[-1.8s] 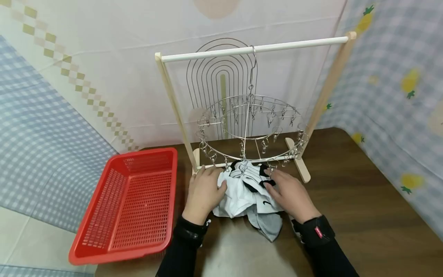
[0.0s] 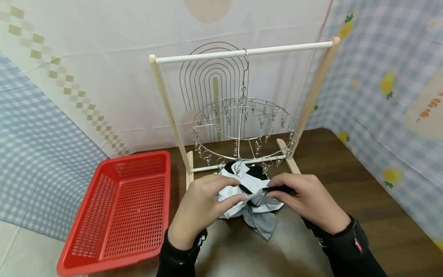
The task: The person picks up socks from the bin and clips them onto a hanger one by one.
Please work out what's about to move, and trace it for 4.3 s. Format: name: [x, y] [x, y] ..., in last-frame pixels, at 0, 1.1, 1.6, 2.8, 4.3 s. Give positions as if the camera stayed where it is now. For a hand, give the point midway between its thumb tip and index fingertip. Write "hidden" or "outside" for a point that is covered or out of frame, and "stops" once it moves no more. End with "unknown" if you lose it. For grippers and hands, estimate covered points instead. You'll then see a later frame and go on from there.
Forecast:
white striped sock with black cuff and toe: [259, 198] [236, 200] [237, 187] [195, 195] [131, 233]
left hand: [244, 191] [236, 189] [226, 184] [198, 197] [209, 182]
right hand: [270, 193] [246, 188] [256, 191] [247, 203] [282, 180]

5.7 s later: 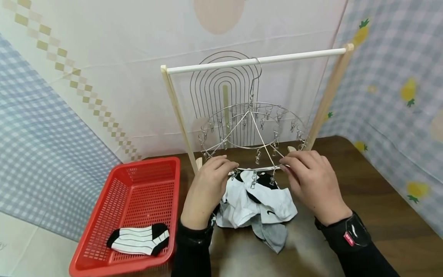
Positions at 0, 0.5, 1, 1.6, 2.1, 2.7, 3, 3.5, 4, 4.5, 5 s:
white ankle sock: [271, 198] [271, 198] [271, 198] [271, 198] [271, 198] [271, 198] [271, 198] [271, 186] [258, 197] [250, 199] [243, 204]
left hand: [235, 167] [235, 167] [232, 166] [221, 184] [225, 194] [282, 206] [285, 209] [280, 204] [257, 197] [244, 191] [240, 192]
right hand: [281, 164] [251, 170] [257, 169] [260, 170] [263, 169] [265, 167] [266, 168] [266, 167] [265, 164] [265, 165] [266, 180]

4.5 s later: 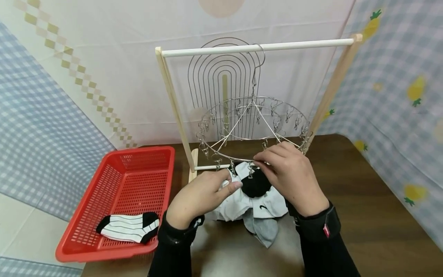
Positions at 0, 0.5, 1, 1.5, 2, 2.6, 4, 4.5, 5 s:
white ankle sock: [232, 196] [227, 200] [227, 203] [224, 203] [227, 200] [230, 200] [225, 202] [220, 199] [220, 199]
left hand: [235, 187] [231, 187] [233, 192] [231, 181] [235, 181] [238, 177] [225, 180] [231, 162] [237, 159]
right hand: [258, 161] [259, 177] [246, 170] [247, 174] [245, 175] [245, 174] [268, 163] [263, 163] [258, 162]

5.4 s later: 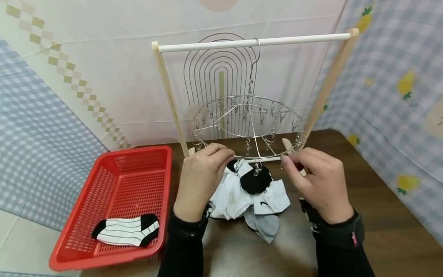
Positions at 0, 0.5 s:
right hand: [284, 162] [266, 185]

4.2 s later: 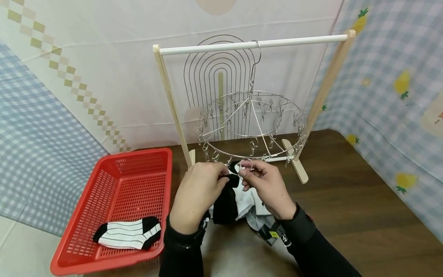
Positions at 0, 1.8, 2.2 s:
right hand: [243, 168] [249, 181] [270, 159]

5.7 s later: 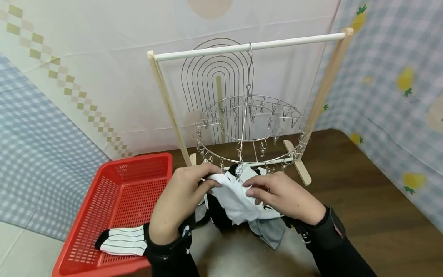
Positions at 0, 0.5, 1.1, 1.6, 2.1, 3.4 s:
white ankle sock with black logo: [237, 199] [233, 205] [237, 208] [241, 205] [240, 209] [238, 208]
left hand: [223, 179] [231, 184] [235, 187] [241, 181] [236, 185] [243, 166]
right hand: [245, 190] [241, 172] [246, 172] [246, 173] [246, 178] [269, 167]

